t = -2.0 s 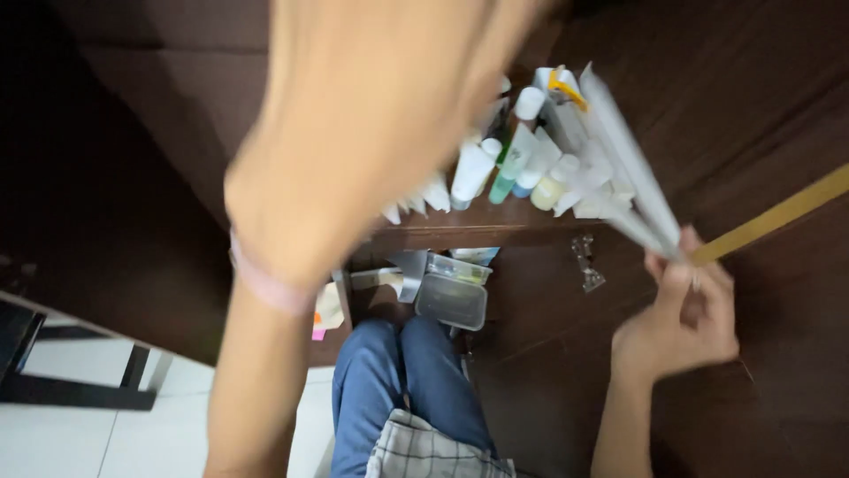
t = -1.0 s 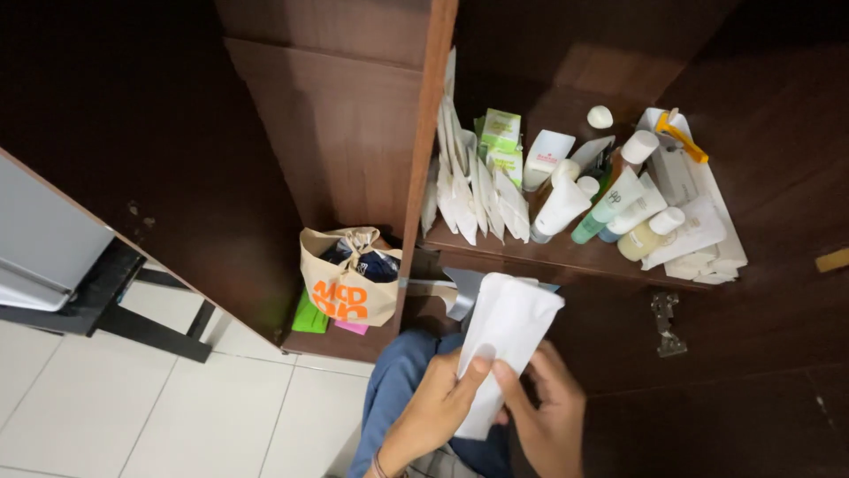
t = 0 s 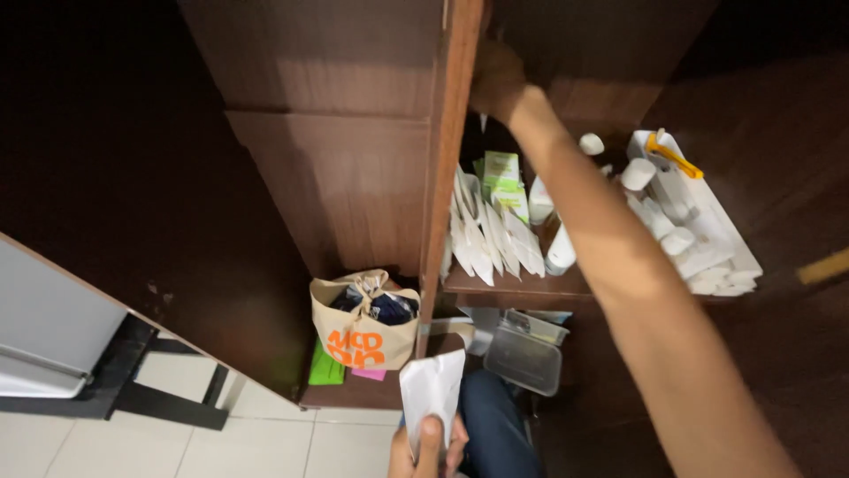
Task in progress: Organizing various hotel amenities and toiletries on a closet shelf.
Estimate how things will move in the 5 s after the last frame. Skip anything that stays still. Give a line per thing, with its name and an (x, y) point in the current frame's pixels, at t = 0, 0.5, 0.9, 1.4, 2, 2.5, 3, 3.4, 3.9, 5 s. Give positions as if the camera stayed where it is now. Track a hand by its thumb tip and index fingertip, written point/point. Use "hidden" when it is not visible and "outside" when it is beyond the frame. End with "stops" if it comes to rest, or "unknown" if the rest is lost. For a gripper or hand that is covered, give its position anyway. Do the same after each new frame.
long white paper packet: (483, 117) hidden hidden hidden (471, 101) stops
long white paper packet: (431, 401) (407, 387) (413, 383) (424, 374) (520, 394) (707, 311) (497, 49) hidden hidden hidden
left hand: (430, 420)/(461, 439) (399, 415)/(436, 429) (408, 406)/(443, 424) (435, 373)/(476, 401) (488, 400)/(466, 368) (515, 365)/(503, 328) (483, 325)/(476, 310) (476, 325)/(475, 318) (475, 328)/(476, 325) (479, 322)/(479, 321)
right hand: (469, 66)/(499, 12) (479, 90)/(487, 62) (494, 98)/(483, 90) (488, 304)/(465, 248) (549, 347)/(537, 323) (574, 288)/(634, 180) (507, 115)/(507, 95) (480, 96)/(485, 91) (477, 120)/(490, 122) (481, 56)/(491, 47)

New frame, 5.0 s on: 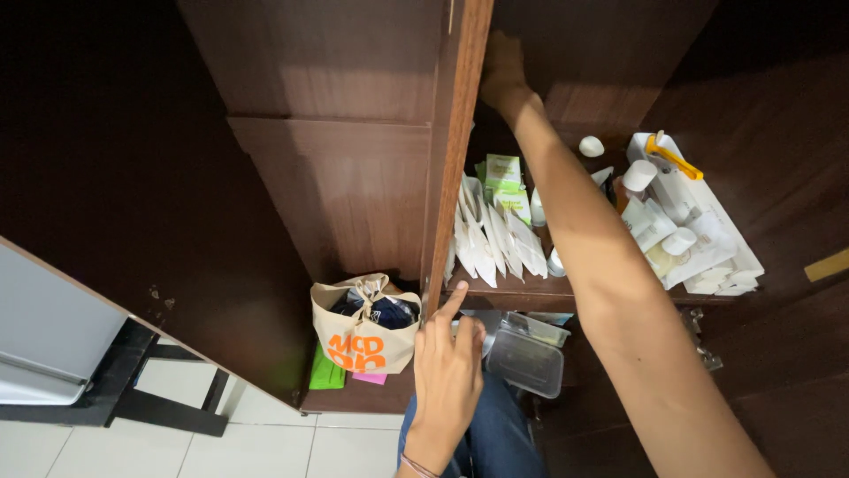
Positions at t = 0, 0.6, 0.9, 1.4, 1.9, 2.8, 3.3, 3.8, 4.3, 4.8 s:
bunch of slim white packets: hidden hidden hidden hidden hidden (446, 166) (515, 114) (558, 441) (496, 365) (465, 375)
white and teal sachet: hidden hidden hidden hidden hidden hidden hidden hidden (530, 416) (588, 340)
left hand: (477, 336)/(477, 334) (473, 333)/(475, 331) (474, 332)/(474, 330) (467, 338)/(470, 334) (468, 338)/(468, 333) (472, 344)/(468, 341) (474, 349)/(472, 343) outside/(523, 369) (541, 438)/(549, 419) (503, 411)/(515, 418)
right hand: (473, 62)/(483, 52) (460, 87)/(474, 65) (479, 107)/(490, 81) (465, 104)/(473, 88) (474, 121)/(480, 102) (444, 202)/(449, 150) (495, 138)/(503, 102) outside/(532, 431) (532, 406)/(533, 366) (630, 324)/(653, 322)

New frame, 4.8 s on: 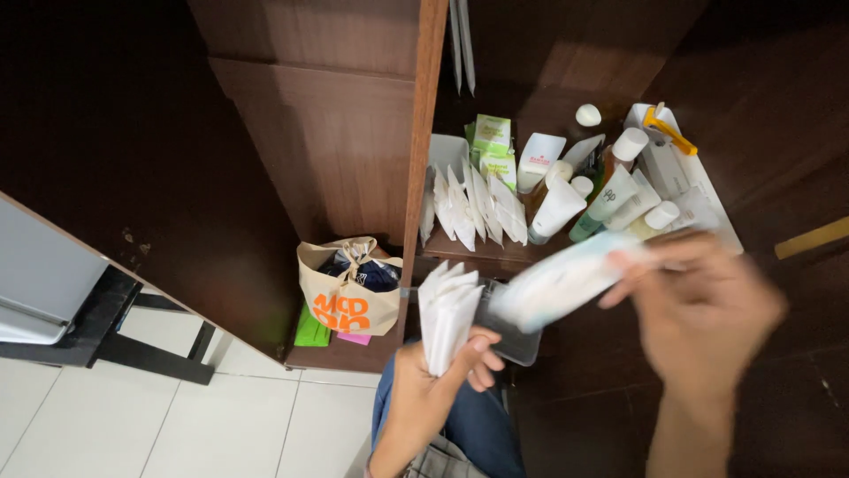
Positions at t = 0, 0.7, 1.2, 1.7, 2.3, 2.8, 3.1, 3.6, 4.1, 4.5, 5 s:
bunch of slim white packets: (447, 313) (427, 311) (425, 304) (420, 302) (418, 299) (423, 296) (433, 308) (480, 350) (543, 378) (481, 389) (458, 405)
white and teal sachet: (568, 281) (480, 54) hidden hidden hidden hidden hidden (467, 50) stops
left hand: (482, 347)/(493, 355) (459, 336)/(472, 332) (452, 327)/(463, 324) (447, 324)/(458, 322) (444, 319)/(455, 317) (408, 317)/(446, 311) (425, 327)/(454, 330) (476, 392)/(495, 399) (528, 410)/(540, 366) (504, 426)/(511, 421) (490, 437)/(485, 431)
right hand: (610, 266)/(631, 263) (501, 17)/outside (475, 12)/outside (482, 13)/(500, 16) (488, 19)/(508, 1) (513, 34)/(521, 8) (541, 154)/(548, 163) (487, 382)/(475, 376) (523, 392)/(505, 402) (568, 325)/(501, 298) (452, 127)/(455, 116)

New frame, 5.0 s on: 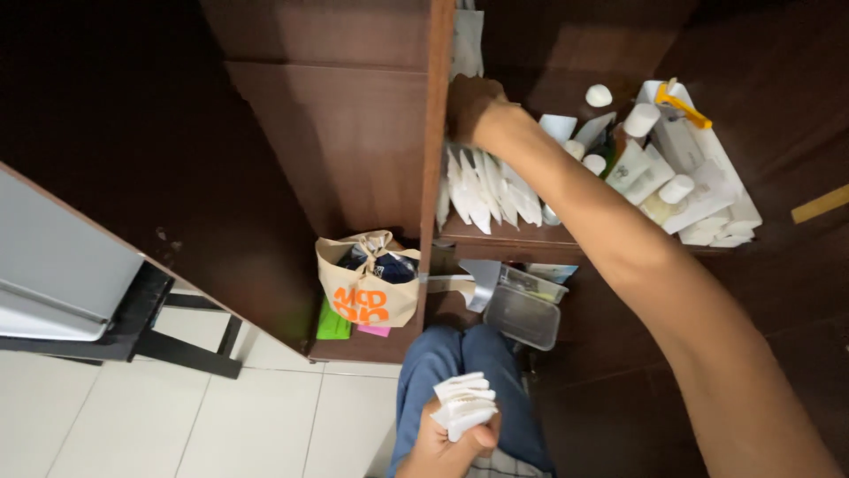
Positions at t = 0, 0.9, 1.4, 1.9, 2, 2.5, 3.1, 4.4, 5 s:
bunch of slim white packets: (464, 404) (463, 366) (454, 353) (456, 358) (456, 359) (462, 320) (497, 265) (528, 192) (518, 188)
small white plastic tub: (454, 146) (548, 49) (523, 70) (509, 73) (525, 68) stops
slim white packet: hidden hidden hidden hidden hidden hidden (663, 207) (528, 9) (528, 9)
left hand: (496, 435)/(492, 429) (485, 385)/(482, 353) (462, 413)/(462, 385) unknown
right hand: (458, 128)/(461, 117) (567, 21)/(577, 15) (540, 61)/(568, 34) (525, 79)/(534, 71) (537, 26)/(542, 35) (617, 35)/(616, 34) (720, 208)/(709, 228) (574, 18)/(575, 39) outside

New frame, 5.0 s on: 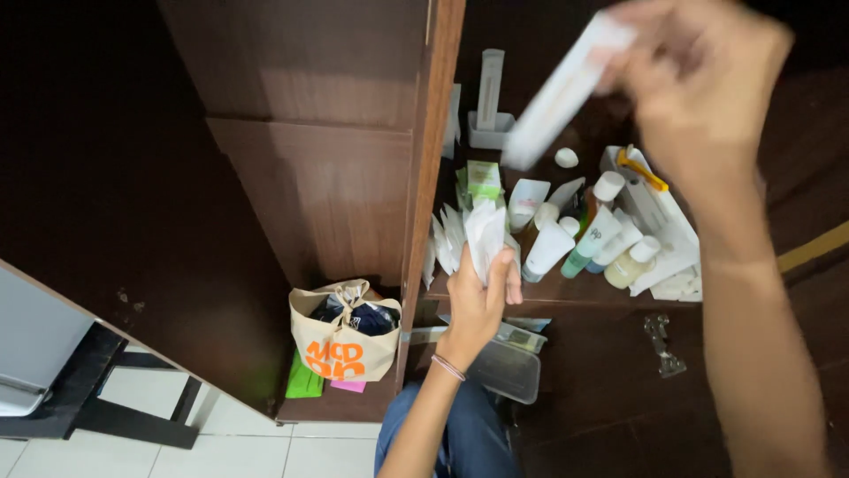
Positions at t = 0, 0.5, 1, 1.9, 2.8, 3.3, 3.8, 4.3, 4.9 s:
bunch of slim white packets: (487, 239) (492, 232) (492, 232) (478, 230) (495, 232) (490, 229) (496, 221) (491, 220) (488, 223)
slim white packet: hidden hidden hidden (510, 191) (498, 91) (493, 91) (496, 91) (491, 81) (491, 81)
left hand: (506, 252)/(506, 240) (513, 248)/(511, 245) (511, 245)/(512, 242) (512, 248)/(503, 232) (518, 246)/(509, 245) (495, 244)/(506, 243) (493, 239)/(511, 241) (495, 238)/(503, 237) (507, 238)/(501, 245)
right hand: (595, 66)/(590, 53) (550, 52)/(535, 33) (553, 35)/(563, 28) (527, 149)/(510, 143) (511, 66)/(505, 72) (535, 77)/(539, 83) (532, 101)/(511, 111) (509, 147)/(496, 159) (580, 39)/(588, 16)

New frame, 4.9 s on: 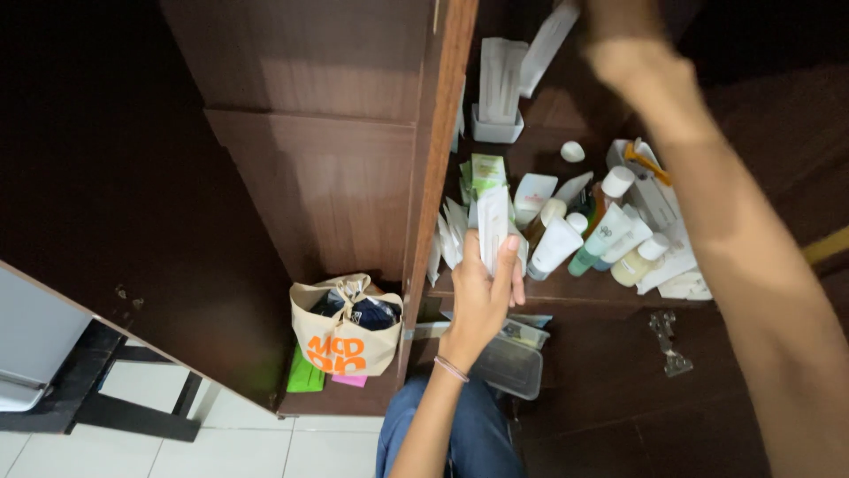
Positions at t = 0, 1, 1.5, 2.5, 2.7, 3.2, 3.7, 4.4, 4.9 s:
slim white packet: (547, 49) (520, 82) (528, 78) hidden hidden (518, 73) stops
slim white packet: hidden hidden hidden (523, 68) (516, 82) (508, 83) (505, 73) stops
slim white packet: hidden hidden hidden (495, 221) (500, 218) (492, 218) (496, 215) (545, 67) (520, 79)
right hand: (593, 36)/(601, 11) (562, 70)/(553, 30) (546, 92)/(536, 83) (555, 43)/(556, 14) (547, 69)/(536, 47) (551, 70)/(555, 63) (515, 140)/(488, 122) (576, 61)/(573, 26) (534, 71)/(549, 68)

